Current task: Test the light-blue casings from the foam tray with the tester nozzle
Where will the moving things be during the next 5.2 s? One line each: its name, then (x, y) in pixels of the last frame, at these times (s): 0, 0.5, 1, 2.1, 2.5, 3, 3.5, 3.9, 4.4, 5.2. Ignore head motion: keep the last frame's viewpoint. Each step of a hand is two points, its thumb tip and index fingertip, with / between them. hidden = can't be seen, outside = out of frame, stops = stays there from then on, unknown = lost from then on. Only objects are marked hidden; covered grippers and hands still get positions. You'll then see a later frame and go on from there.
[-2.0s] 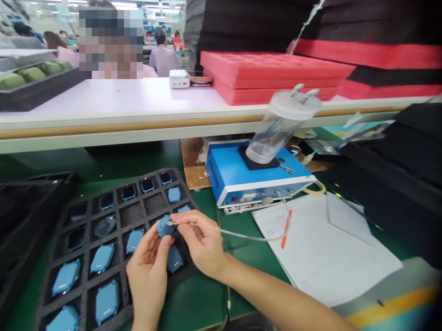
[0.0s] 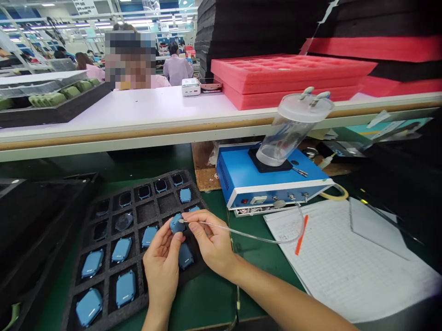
tester nozzle with clear tube: (191, 221) (191, 221) (191, 221) (207, 212) (206, 222) (230, 235) (228, 225) (205, 227) (198, 226) (196, 225)
light-blue watch casing: (177, 223) (177, 223) (177, 223) (171, 202) stops
light-blue watch casing: (185, 195) (185, 195) (185, 195) (185, 195) (186, 195) (245, 163) (246, 171) stops
light-blue watch casing: (124, 222) (124, 222) (124, 222) (124, 222) (124, 222) (124, 222) (124, 222) (123, 220) (174, 227) (179, 228)
left hand: (180, 231)/(174, 219) (180, 230)/(173, 219) (179, 231)/(173, 220) (168, 202)/(165, 193) (191, 197)/(182, 196) (246, 166)/(234, 166) (192, 185)/(187, 186) (136, 219)/(131, 218) (179, 228)/(170, 216) (183, 232)/(176, 221)
right hand: (192, 222)/(186, 223) (192, 221)/(185, 223) (192, 222)/(185, 223) (204, 213)/(199, 212) (207, 224)/(198, 223) (226, 236)/(220, 233) (227, 229)/(223, 227) (205, 230)/(195, 227) (201, 231)/(192, 229) (201, 226)/(193, 226)

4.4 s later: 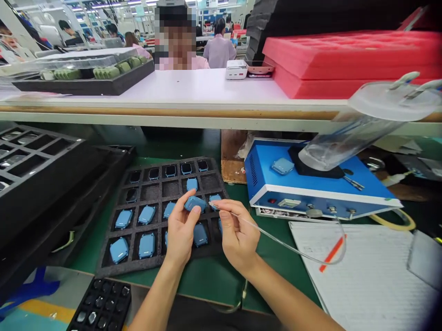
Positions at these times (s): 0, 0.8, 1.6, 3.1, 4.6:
right hand: (222, 212)/(215, 209) (223, 208)/(215, 206) (223, 209)/(215, 206) (221, 204)/(214, 201) (222, 203)/(214, 201)

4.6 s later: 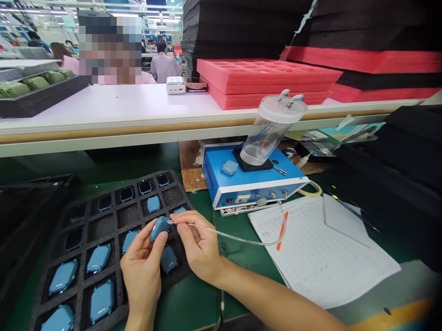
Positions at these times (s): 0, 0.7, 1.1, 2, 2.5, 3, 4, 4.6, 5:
tester nozzle with clear tube: (180, 223) (196, 214) (196, 215) (187, 225) (187, 225) (179, 229) (180, 228) stops
light-blue watch casing: (160, 228) (175, 197) (171, 199) stops
light-blue watch casing: (74, 238) (74, 238) (69, 236) (120, 238) (150, 233) (156, 234) (157, 233) (156, 235) (158, 229)
left hand: (164, 230)/(154, 219) (174, 193)/(175, 189) (89, 225)/(80, 223) (119, 236)/(130, 225) (155, 230)/(148, 219) (164, 235)/(158, 226) (167, 236)/(160, 227) (167, 236)/(160, 226) (166, 234)/(156, 223)
right hand: (181, 224)/(173, 224) (200, 213)/(192, 213) (199, 216)/(192, 214) (188, 226)/(180, 228) (189, 227)/(181, 227) (184, 233)/(175, 232) (184, 230)/(176, 228) (184, 231)/(176, 230) (182, 226)/(173, 225)

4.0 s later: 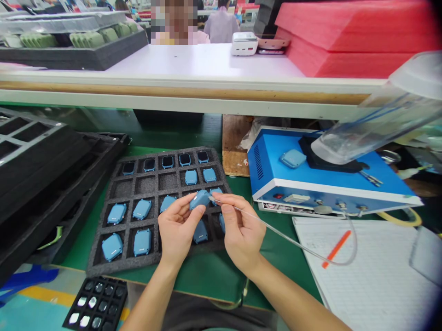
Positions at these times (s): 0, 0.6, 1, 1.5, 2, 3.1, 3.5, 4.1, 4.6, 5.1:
light-blue watch casing: (200, 200) (198, 201) (202, 197) (205, 196) (205, 195) (203, 197) (205, 195) (207, 197) (208, 196) (170, 179)
left hand: (206, 206)/(198, 195) (206, 206)/(199, 195) (204, 203)/(195, 191) (204, 200)/(192, 188) (203, 199)/(191, 189) (204, 202)/(194, 192) (204, 200)/(192, 189) (206, 200)/(192, 188) (204, 199)/(190, 188) (176, 181)/(178, 174)

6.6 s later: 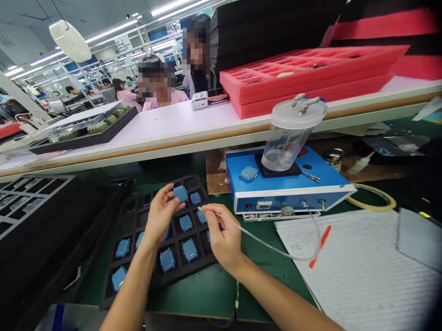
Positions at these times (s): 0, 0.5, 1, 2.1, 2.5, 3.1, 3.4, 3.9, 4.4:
tester nozzle with clear tube: (209, 212) (202, 220) (201, 218) (200, 218) (200, 218) (201, 219) (201, 217) stops
light-blue watch casing: (180, 193) (178, 216) (186, 218) (187, 219) (187, 219) (187, 219) (187, 217) stops
left hand: (179, 195)/(175, 182) (183, 218)/(178, 213) (192, 222)/(187, 219) (193, 225)/(189, 220) (193, 225)/(189, 220) (193, 224)/(188, 219) (192, 222)/(186, 217) stops
right hand: (209, 212)/(202, 210) (203, 222)/(197, 221) (205, 221)/(198, 220) (205, 222)/(198, 220) (205, 222)/(198, 220) (204, 220)/(197, 220) (203, 219)/(196, 217) stops

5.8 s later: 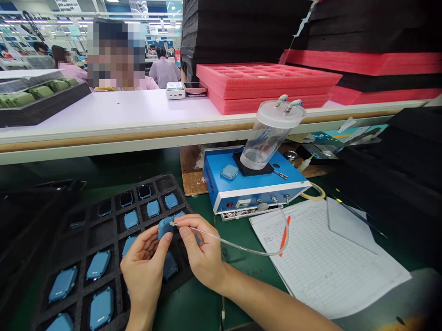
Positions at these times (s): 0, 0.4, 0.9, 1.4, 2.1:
light-blue watch casing: (165, 227) (165, 228) (165, 227) (165, 228) (104, 238)
left hand: (171, 232)/(160, 226) (170, 233)/(159, 226) (169, 233)/(159, 226) (171, 233)/(160, 226) (88, 230)/(84, 231)

